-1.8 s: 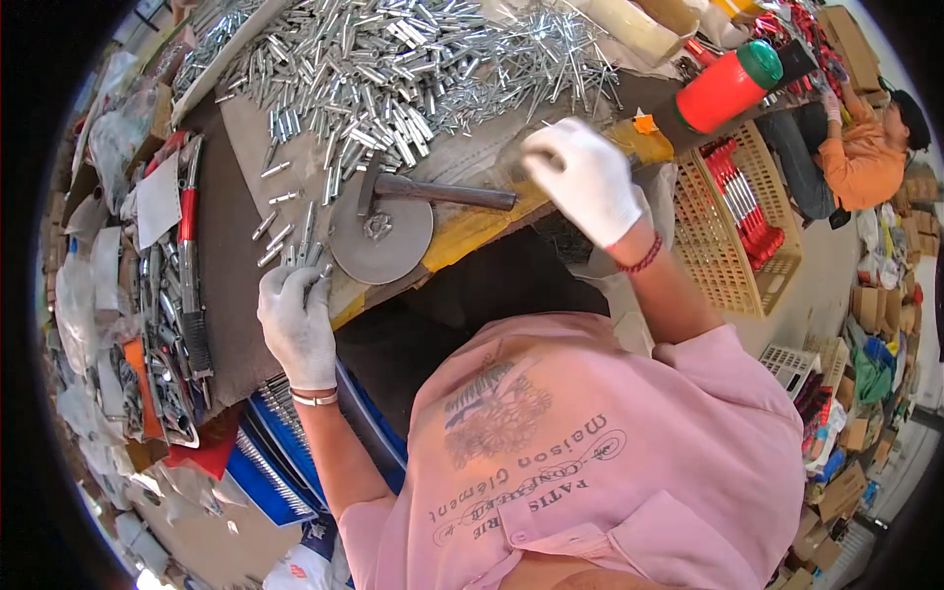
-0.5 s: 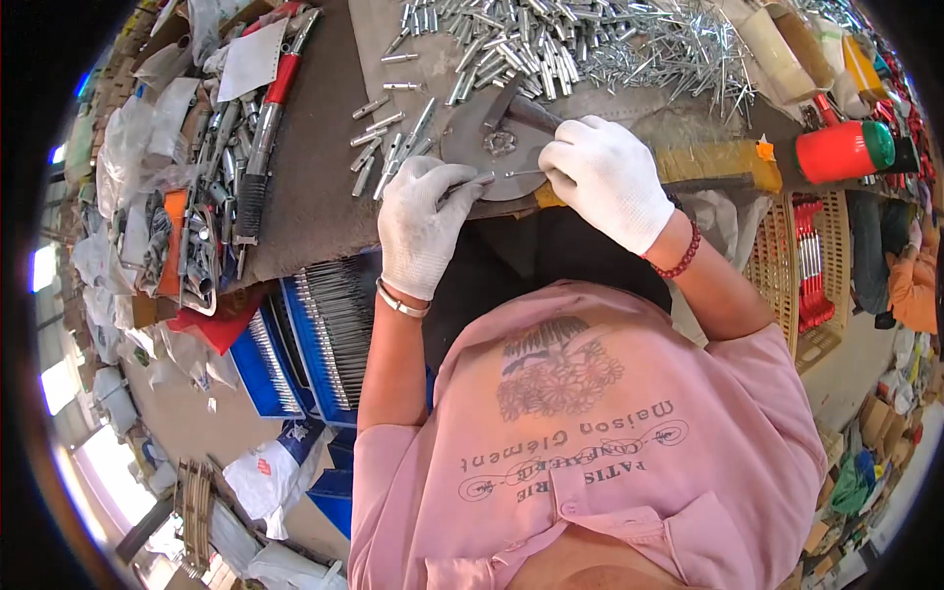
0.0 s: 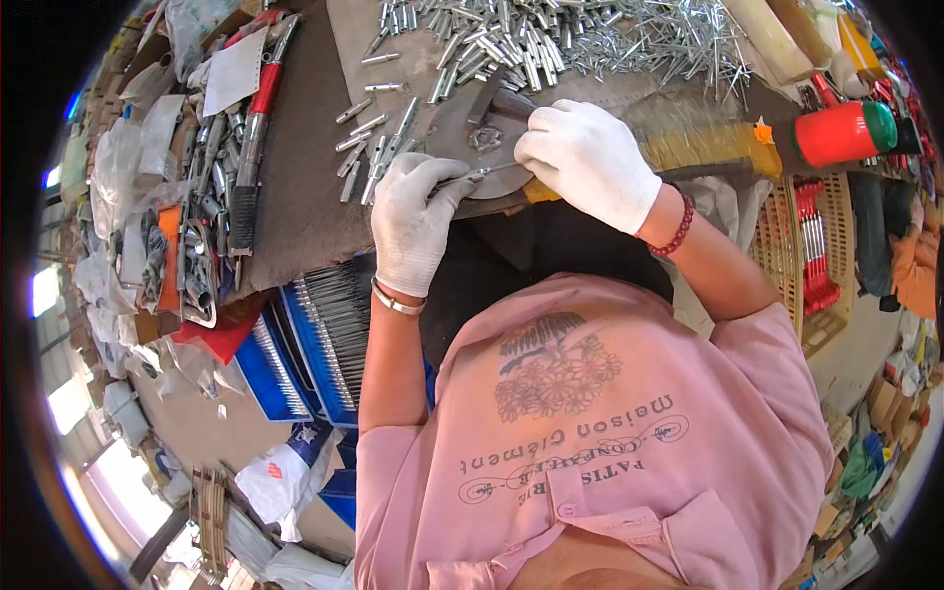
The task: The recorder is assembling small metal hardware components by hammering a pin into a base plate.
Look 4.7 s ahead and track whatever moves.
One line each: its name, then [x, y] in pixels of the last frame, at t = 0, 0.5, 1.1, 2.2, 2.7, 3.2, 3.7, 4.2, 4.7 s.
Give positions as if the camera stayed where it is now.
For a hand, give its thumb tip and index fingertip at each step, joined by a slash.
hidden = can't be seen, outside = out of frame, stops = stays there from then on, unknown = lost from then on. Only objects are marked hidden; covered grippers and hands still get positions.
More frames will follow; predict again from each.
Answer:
dark-handled hammer: [510, 105] [510, 105] [510, 105] [510, 105] [510, 105] [510, 105] [530, 108] [516, 140] [521, 141]
silver metal sleeve: [468, 177] [473, 185] [474, 188] hidden hidden hidden [486, 173] [472, 175] [479, 183]
thin metal rod: [503, 167] [505, 177] hidden hidden hidden hidden [523, 167] [509, 167] [518, 169]
left hand: [467, 183]/[460, 174] [471, 192]/[463, 185] [475, 198]/[470, 191] [473, 195]/[468, 190] [475, 188]/[473, 180] [492, 172]/[484, 163] [495, 178]/[490, 174] [468, 177]/[466, 171] [474, 191]/[468, 180]
right hand: [537, 158]/[541, 159] [532, 161]/[531, 154] [602, 91]/[603, 91] [475, 187]/[464, 169] [482, 173]/[451, 158] [511, 152]/[469, 130] [579, 121]/[556, 92] [574, 168]/[537, 136] [562, 164]/[531, 128]

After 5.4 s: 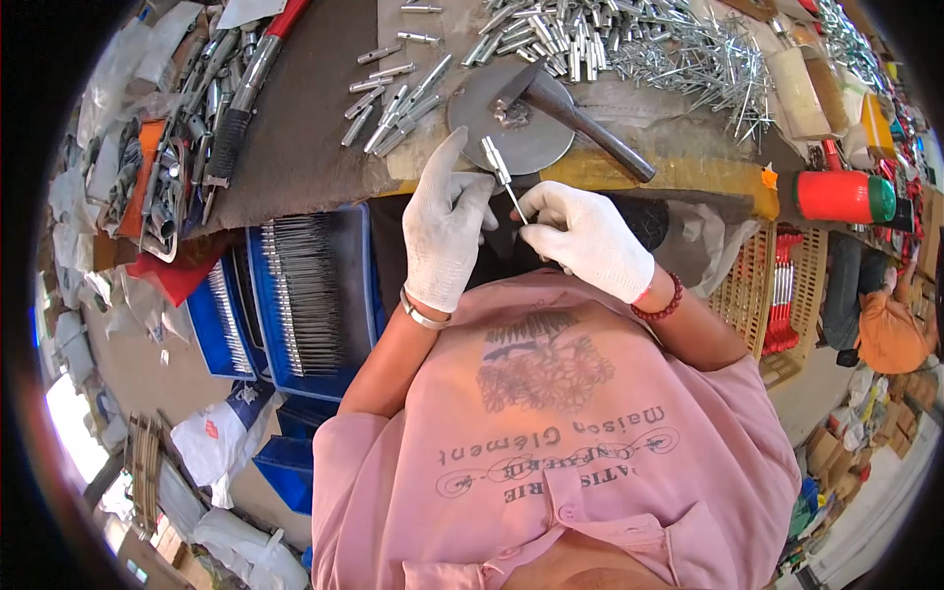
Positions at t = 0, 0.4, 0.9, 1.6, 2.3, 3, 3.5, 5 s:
silver metal sleeve: [494, 158] [454, 165] [300, 242] hidden hidden hidden hidden hidden
thin metal rod: [516, 204] [485, 215] [323, 243] hidden hidden hidden hidden hidden
silver metal sleeve: [356, 127] [356, 127] [356, 127] [356, 127] [383, 120] [490, 153] [486, 147] [488, 157]
left hand: [484, 189]/[464, 147] [463, 197]/[435, 158] [314, 243]/[304, 245] [244, 184]/[235, 184] [380, 121]/[372, 83] [484, 159]/[481, 146] [489, 157]/[485, 144] [482, 164]/[482, 154]
right hand: [531, 235]/[524, 221] [509, 243]/[495, 210] [574, 154]/[554, 126] [550, 174]/[532, 158] [687, 87]/[680, 82] [670, 85]/[670, 83] [576, 149]/[575, 145] [642, 83]/[643, 82]

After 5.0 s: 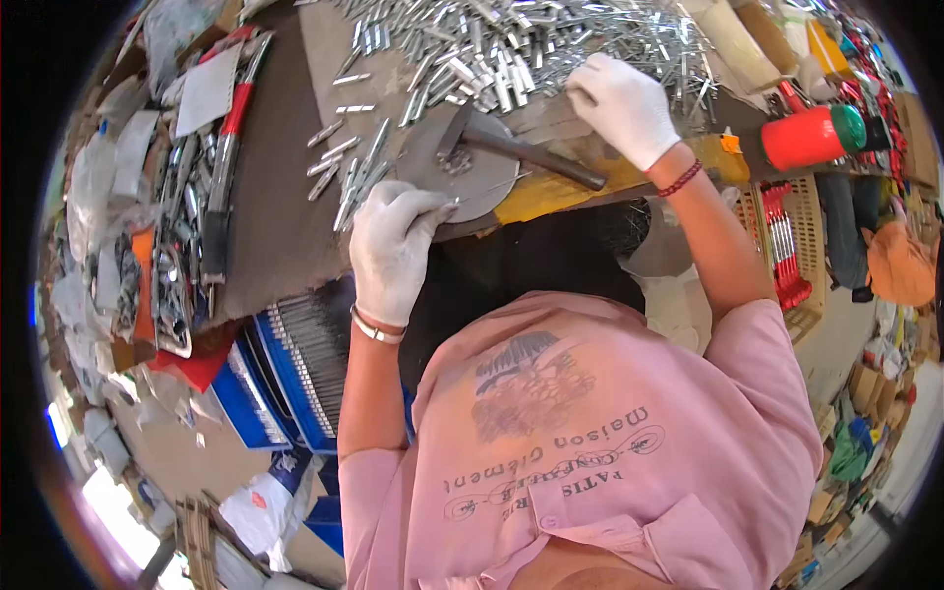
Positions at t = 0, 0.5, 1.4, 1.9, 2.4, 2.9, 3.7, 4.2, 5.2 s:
dark-handled hammer: [513, 149] [513, 149] [484, 129] [482, 202] [497, 140] stops
silver metal sleeve: [445, 205] [449, 203] [450, 201] [444, 202] [446, 208] [451, 210] [300, 330] hidden hidden
thin metal rod: [484, 192] [486, 190] [489, 187] [513, 179] [484, 207] [479, 254] [320, 325] hidden hidden
silver metal sleeve: [344, 212] [344, 212] [344, 212] [344, 212] [344, 212] [344, 212] [344, 212] [344, 212] [324, 184]
left hand: [443, 212]/[440, 203] [441, 212]/[439, 204] [444, 210]/[438, 202] [441, 214]/[437, 203] [440, 218]/[436, 202] [448, 240]/[416, 205] [311, 328]/[303, 332] [270, 331]/[262, 338] [317, 203]/[310, 194]
right hand: [579, 88]/[579, 87] [475, 184]/[474, 181] [525, 157]/[508, 131] [541, 218]/[496, 198] [517, 211]/[524, 200] [499, 281]/[487, 265] [524, 181]/[499, 151] [522, 190]/[496, 165] [680, 105]/[682, 97]

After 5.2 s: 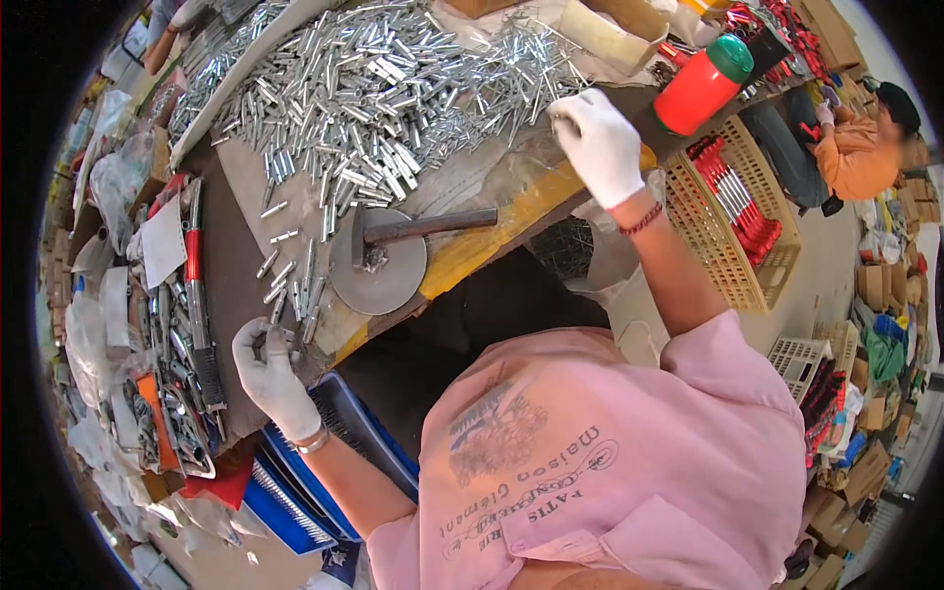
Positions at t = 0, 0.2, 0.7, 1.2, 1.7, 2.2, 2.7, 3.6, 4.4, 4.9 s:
dark-handled hammer: [417, 227] [417, 227] [417, 227] [417, 227] [417, 227] [417, 227] [417, 227] [417, 227] [397, 274] [392, 242]
silver metal sleeve: [277, 310] [330, 318] [372, 300] [370, 301] [374, 300] [374, 304] [376, 303] hidden [373, 303] [374, 300]
thin metal rod: hidden hidden [445, 221] [406, 274] [400, 280] [407, 274] [402, 280] hidden [400, 283] [404, 270]
left hand: [278, 327]/[271, 320] [322, 322]/[313, 304] [380, 302]/[375, 294] [379, 301]/[373, 294] [376, 304]/[371, 296] [377, 310]/[370, 301] [378, 307]/[372, 300] stops
right hand: [558, 121]/[557, 113] [556, 105]/[566, 100] [446, 230]/[439, 219] [433, 252]/[432, 254] [428, 262]/[422, 263] [429, 230]/[423, 226] [443, 156]/[443, 157] [396, 281]/[396, 280] [449, 271]/[402, 270] [427, 246]/[400, 233]

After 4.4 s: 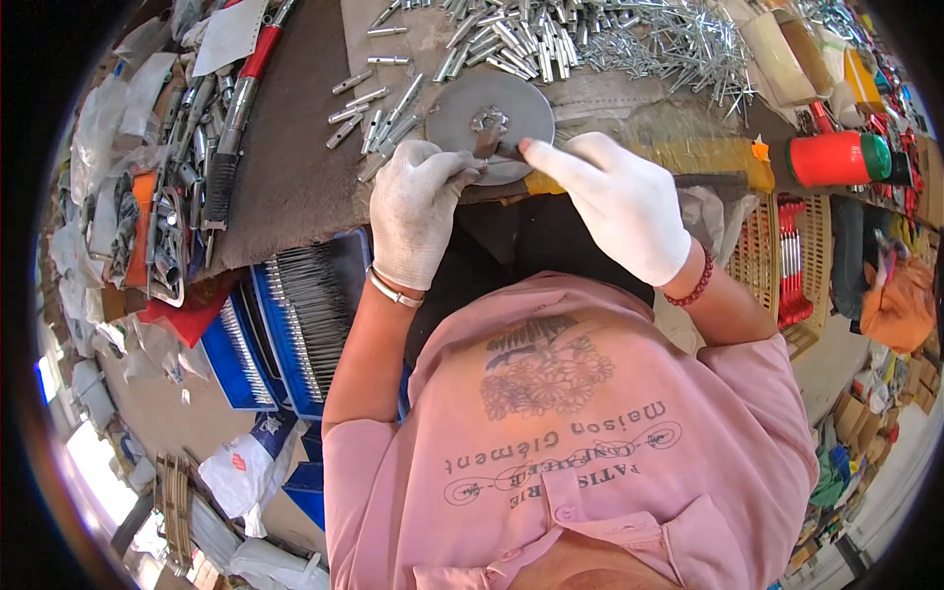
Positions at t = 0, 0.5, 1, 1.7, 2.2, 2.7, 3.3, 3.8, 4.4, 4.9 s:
dark-handled hammer: [515, 150] [514, 117] [534, 106] stops
silver metal sleeve: [472, 168] [475, 164] [478, 163] [332, 259] [298, 298] hidden hidden hidden hidden hidden
thin metal rod: [504, 162] [516, 151] [508, 203] [378, 280] [322, 294] hidden hidden hidden hidden hidden
silver metal sleeve: hidden hidden hidden hidden hidden hidden [390, 132] [485, 134] [502, 142] [498, 143]
left hand: [473, 174]/[467, 161] [472, 173]/[468, 162] [464, 201]/[446, 157] [344, 267]/[324, 259] [308, 300]/[298, 305] [336, 194]/[334, 190] [418, 146]/[398, 105] [505, 146]/[502, 130] [495, 149]/[502, 136] [505, 149]/[497, 137]
right hand: [571, 176]/[530, 148] [553, 141]/[535, 113] [526, 224]/[521, 212] [549, 171]/[520, 133] [552, 170]/[525, 140] [537, 179]/[516, 159] [680, 69]/[674, 39] [672, 62]/[668, 55] [667, 57]/[656, 48] [668, 61]/[664, 44]

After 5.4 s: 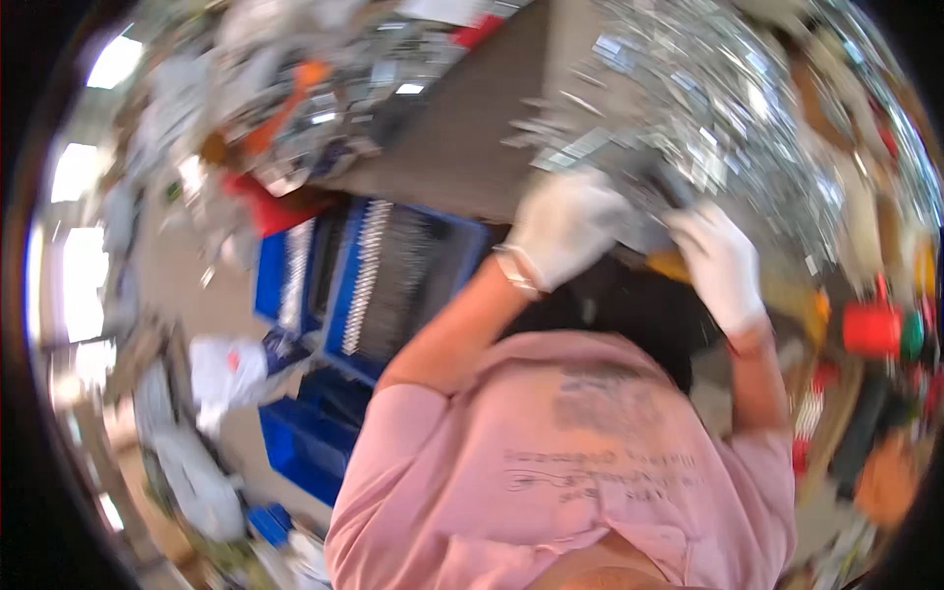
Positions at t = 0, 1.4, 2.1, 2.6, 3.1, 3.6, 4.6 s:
dark-handled hammer: [671, 192] [671, 192] [671, 192] [671, 192] [667, 183] [695, 221] [685, 218]
thin metal rod: hidden [660, 232] [662, 234] hidden hidden hidden [644, 248]
right hand: [681, 234]/[675, 227] [718, 222]/[719, 219] [733, 204]/[732, 200] [654, 225]/[637, 191] [674, 231]/[668, 184] [708, 252]/[706, 212] [663, 266]/[673, 262]

